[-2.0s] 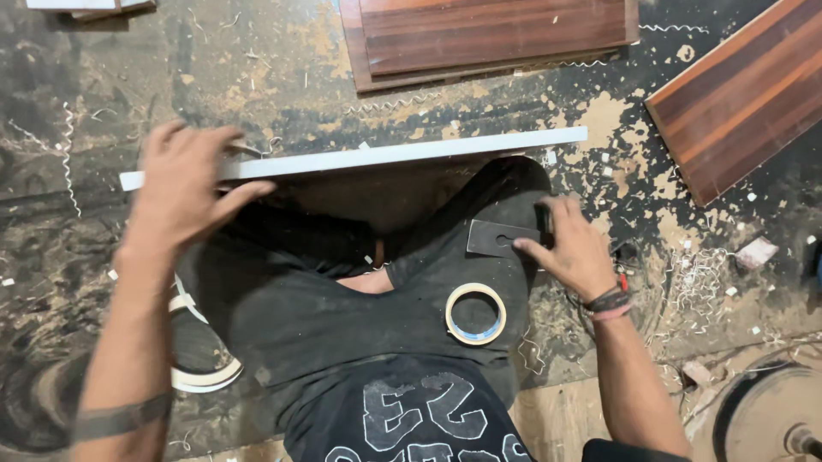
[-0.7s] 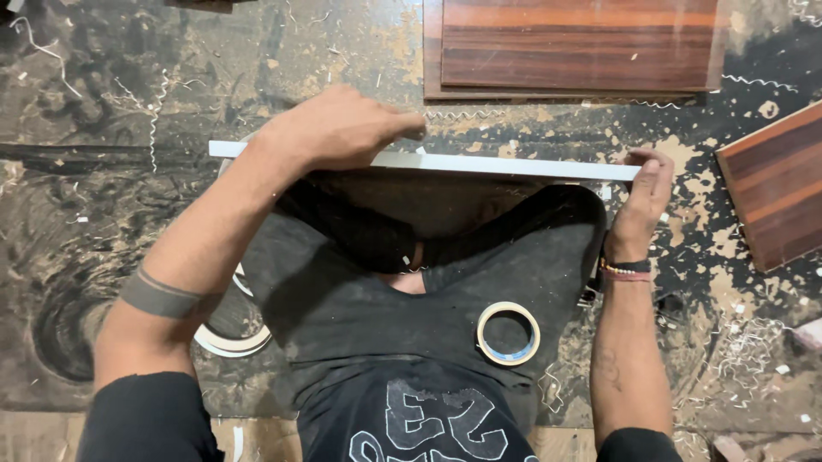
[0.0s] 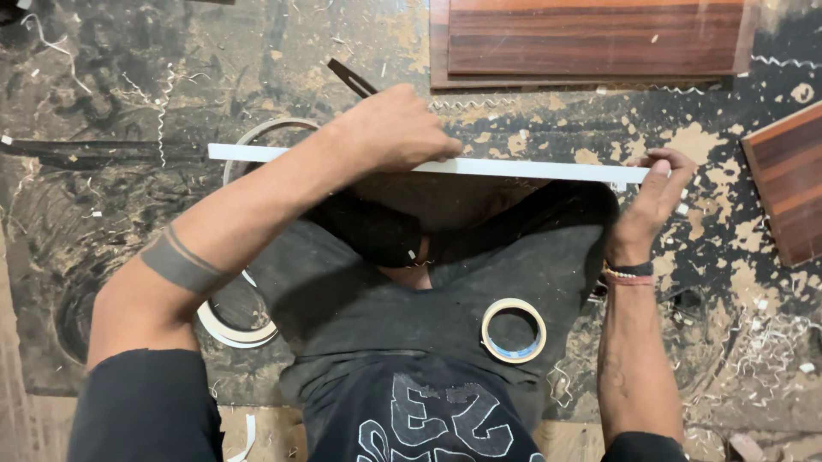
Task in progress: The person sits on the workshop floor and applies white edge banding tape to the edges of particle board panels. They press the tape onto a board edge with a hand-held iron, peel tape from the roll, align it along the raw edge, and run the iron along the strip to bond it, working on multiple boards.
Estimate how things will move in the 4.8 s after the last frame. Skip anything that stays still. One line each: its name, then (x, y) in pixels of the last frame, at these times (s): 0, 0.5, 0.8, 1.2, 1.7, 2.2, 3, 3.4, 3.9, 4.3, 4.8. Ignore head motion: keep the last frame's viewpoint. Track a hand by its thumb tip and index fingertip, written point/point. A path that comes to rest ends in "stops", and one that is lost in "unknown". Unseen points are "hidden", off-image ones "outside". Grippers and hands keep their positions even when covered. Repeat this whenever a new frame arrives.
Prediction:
wood-grain board with white edge banding: (434, 168) (411, 169) (412, 169) (390, 167) (465, 166) (410, 167) (405, 167) (435, 167) (433, 165) (427, 165) (420, 169)
slotted metal plane blade: (362, 87) (568, 102) (574, 104) (527, 104) (503, 85) (596, 123) (587, 127) (462, 126) hidden hidden hidden
left hand: (441, 154)/(443, 150) (633, 168)/(622, 166) (634, 164)/(623, 163) (602, 166)/(611, 165) (579, 147)/(587, 144) (672, 183)/(675, 177) (668, 186)/(671, 179) (442, 146)/(493, 114) (414, 238)/(434, 215) (312, 167)/(282, 136) (247, 145)/(257, 129)
right hand: (668, 163)/(654, 154) (673, 183)/(665, 145) (676, 184)/(679, 145) (660, 185)/(654, 149) (672, 186)/(657, 147) (677, 193)/(660, 155) (680, 191)/(658, 154) (630, 175)/(635, 166) (447, 216)/(434, 191) (515, 190)/(500, 162) (479, 153)/(453, 148)

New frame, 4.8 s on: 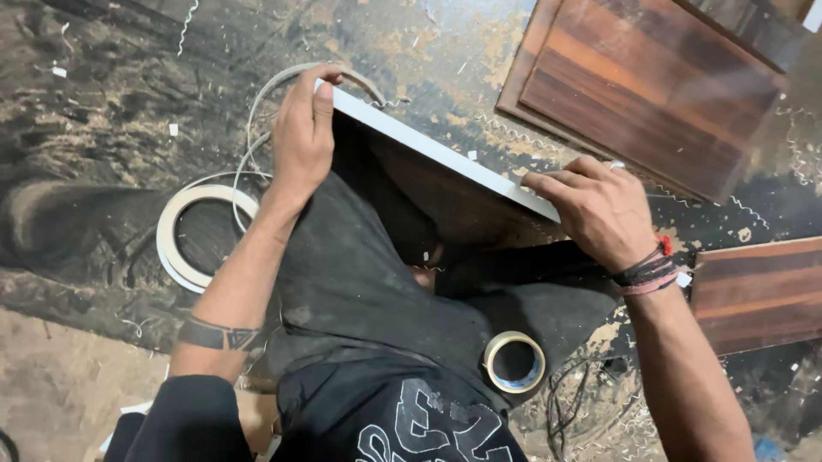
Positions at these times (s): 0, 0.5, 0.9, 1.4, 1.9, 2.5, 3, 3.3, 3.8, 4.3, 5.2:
wood-grain board with white edge banding: (482, 184) (477, 178) (483, 180) (486, 180) (479, 184) (463, 201) (463, 175) (500, 193) stops
slotted metal plane blade: hidden hidden hidden hidden hidden hidden (416, 114) (520, 258) (467, 363) (502, 385) (449, 364)
left hand: (323, 85)/(332, 71) (331, 87)/(338, 70) (334, 86)/(343, 72) (335, 89)/(343, 73) (335, 94)/(344, 76) (347, 96)/(354, 70) (350, 119)/(330, 66) (344, 121)/(347, 94) (468, 202)/(487, 180) (457, 192)/(473, 176) (461, 194)/(476, 174)
right hand: (549, 194)/(527, 179) (515, 172)/(489, 158) (557, 196)/(532, 179) (539, 178)/(514, 167) (502, 169)/(471, 152) (417, 119)/(384, 105) (440, 116)/(434, 103) (526, 259)/(533, 250) (463, 366)/(467, 342) (501, 282)/(509, 266) (446, 374)/(449, 361)

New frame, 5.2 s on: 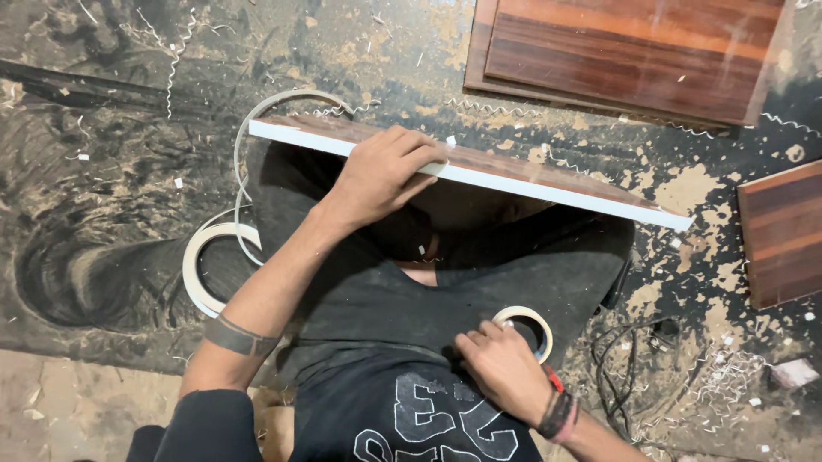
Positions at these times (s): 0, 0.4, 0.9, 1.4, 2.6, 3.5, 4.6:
wood-grain board with white edge banding: (470, 173) (468, 171) (464, 169) (459, 170) (445, 167) (632, 182) outside
slotted metal plane blade: (462, 352) (436, 341) (474, 161) (443, 155) (462, 357) stops
left hand: (432, 181)/(440, 157) (435, 181)/(445, 157) (443, 181)/(443, 158) (440, 181)/(437, 154) (220, 89)/(250, 105) (457, 204)/(466, 187) (367, 216)/(374, 201)
right hand: (465, 362)/(466, 350) (445, 338)/(440, 327) (516, 180)/(485, 161) (487, 170)/(457, 149) (473, 196)/(442, 190) (523, 207)/(560, 201) (764, 218)/(806, 226)

